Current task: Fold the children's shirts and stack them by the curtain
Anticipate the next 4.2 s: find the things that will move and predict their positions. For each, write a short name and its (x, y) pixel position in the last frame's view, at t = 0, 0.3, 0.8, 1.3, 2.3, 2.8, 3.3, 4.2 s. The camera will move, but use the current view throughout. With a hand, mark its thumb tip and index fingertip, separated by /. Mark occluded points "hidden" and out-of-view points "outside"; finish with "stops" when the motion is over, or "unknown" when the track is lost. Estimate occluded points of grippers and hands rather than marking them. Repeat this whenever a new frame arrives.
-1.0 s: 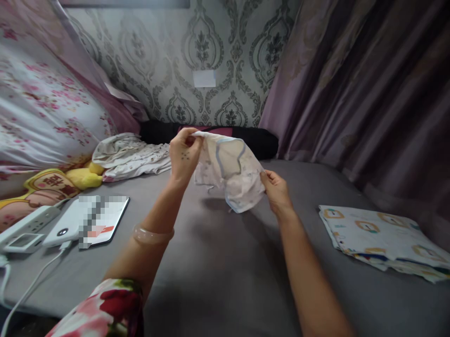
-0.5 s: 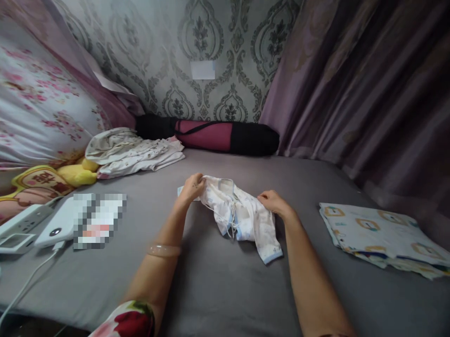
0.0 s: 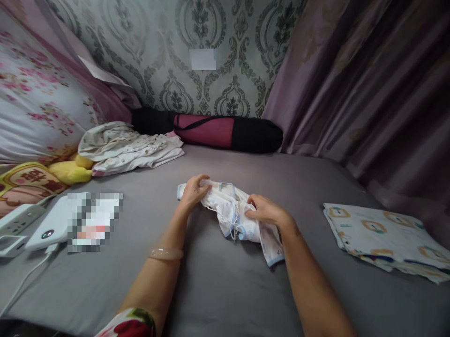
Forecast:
white baby shirt with blue trim: (236, 212) (242, 211) (240, 214) (240, 211) (239, 206) (229, 172) (230, 173) (232, 165)
left hand: (209, 186)/(210, 179) (208, 187)/(210, 181) (209, 187)/(211, 186) (209, 181)/(211, 181) (212, 168)/(212, 170) (201, 130)/(199, 135) (207, 138)/(204, 140) (208, 128)/(206, 134)
right hand: (248, 213)/(247, 205) (268, 199)/(264, 199) (266, 198)/(262, 201) (254, 195)/(252, 195) (267, 179)/(263, 180) (280, 140)/(273, 143) (272, 142)/(268, 147) (267, 141)/(266, 148)

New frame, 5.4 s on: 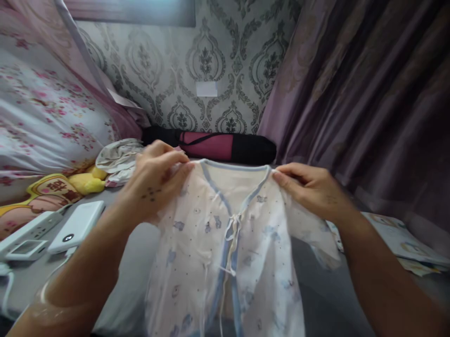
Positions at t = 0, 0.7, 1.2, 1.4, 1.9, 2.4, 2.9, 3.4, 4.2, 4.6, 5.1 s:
white baby shirt with blue trim: (231, 251) (229, 227) (228, 211) (227, 207) (229, 204) (227, 203) stops
left hand: (191, 169)/(193, 171) (213, 189)/(212, 192) (213, 178)/(212, 181) (213, 176)/(212, 178) (228, 190)/(228, 186) (243, 215)/(244, 208) (237, 210)/(239, 206) (231, 212)/(237, 206) (229, 206)/(235, 202) (221, 198)/(226, 196) (183, 186)/(177, 184)
right hand: (276, 177)/(270, 178) (247, 193)/(249, 196) (245, 184)/(247, 185) (244, 181)/(246, 183) (267, 180)/(264, 191) (271, 193)/(269, 194) (279, 195)/(281, 198) (285, 193)/(284, 191) (251, 188)/(252, 185) (234, 185)/(240, 180) (231, 183)/(232, 178)

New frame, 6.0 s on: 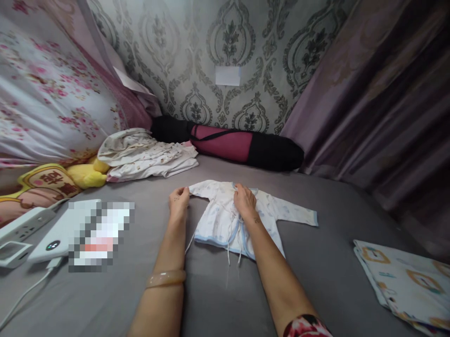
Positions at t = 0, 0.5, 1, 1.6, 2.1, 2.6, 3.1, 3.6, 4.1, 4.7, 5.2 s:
right hand: (239, 193)/(235, 187) (235, 196)/(227, 191) (237, 198)/(228, 192) (198, 186)/(194, 184) (193, 174)/(188, 174) (191, 185)/(184, 178) (230, 185)/(235, 184) (236, 186)/(231, 185) (217, 191)/(221, 182) (241, 231)/(242, 230) (248, 237)/(243, 235)

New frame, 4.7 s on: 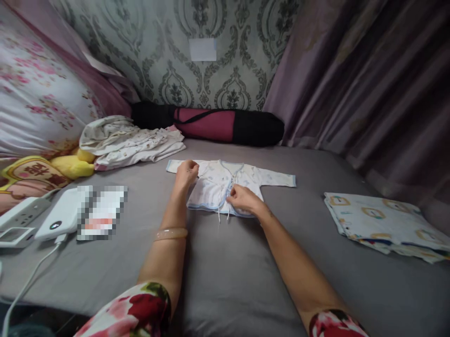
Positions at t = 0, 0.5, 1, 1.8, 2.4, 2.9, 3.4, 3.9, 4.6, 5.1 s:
white baby shirt with blue trim: (225, 186) (231, 188) (230, 188) (231, 188) (229, 188) (229, 189) (234, 190) (233, 188) (228, 189) (229, 188)
left hand: (198, 167)/(199, 167) (228, 195)/(226, 197) (220, 198)/(222, 198) (235, 215)/(237, 219) (200, 198)/(194, 203) (197, 203)/(190, 202) (232, 175)/(232, 174) (231, 176)/(233, 175) (244, 189)/(243, 183) (222, 182)/(228, 174)
right hand: (229, 197)/(230, 196) (236, 201)/(232, 200) (234, 189)/(234, 188) (231, 195)/(225, 194) (254, 205)/(263, 210) (259, 211)/(267, 213) (259, 210)/(267, 212) (259, 212)/(268, 214) (248, 184)/(247, 177) (244, 188)/(248, 178)

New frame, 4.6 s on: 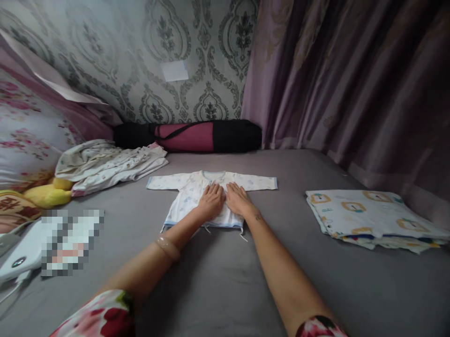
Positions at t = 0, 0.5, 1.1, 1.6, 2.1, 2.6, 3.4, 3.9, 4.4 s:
left hand: (224, 197)/(224, 191) (201, 193)/(208, 184) (207, 194)/(212, 193) (211, 189)/(212, 193) (205, 192)/(207, 189) (204, 197)/(207, 185) (220, 206)/(214, 189) (208, 219)/(213, 194) (192, 195)/(195, 183)
right hand: (228, 192)/(227, 185) (224, 196)/(229, 185) (208, 183)/(211, 182) (218, 183)/(214, 183) (218, 181)/(214, 180) (214, 181)/(213, 180) (218, 176)/(223, 170) (212, 199)/(215, 187) (200, 245)/(201, 226)

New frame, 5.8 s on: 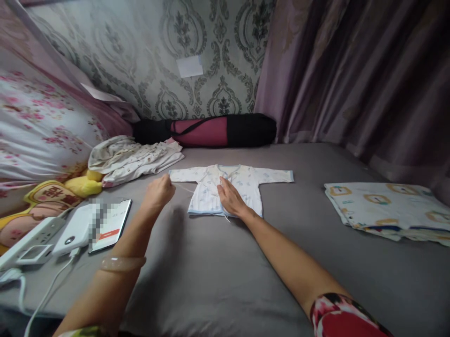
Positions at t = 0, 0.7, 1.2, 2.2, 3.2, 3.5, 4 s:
left hand: (175, 186)/(175, 186) (199, 197)/(192, 204) (192, 199)/(190, 197) (223, 176)/(227, 170) (245, 200)/(240, 184) (248, 208)/(241, 184) (247, 180)/(245, 176)
right hand: (217, 187)/(219, 178) (214, 195)/(214, 185) (214, 195)/(215, 184) (229, 188)/(234, 177) (260, 175)/(262, 173) (278, 175)/(278, 173) (291, 176)/(296, 177)

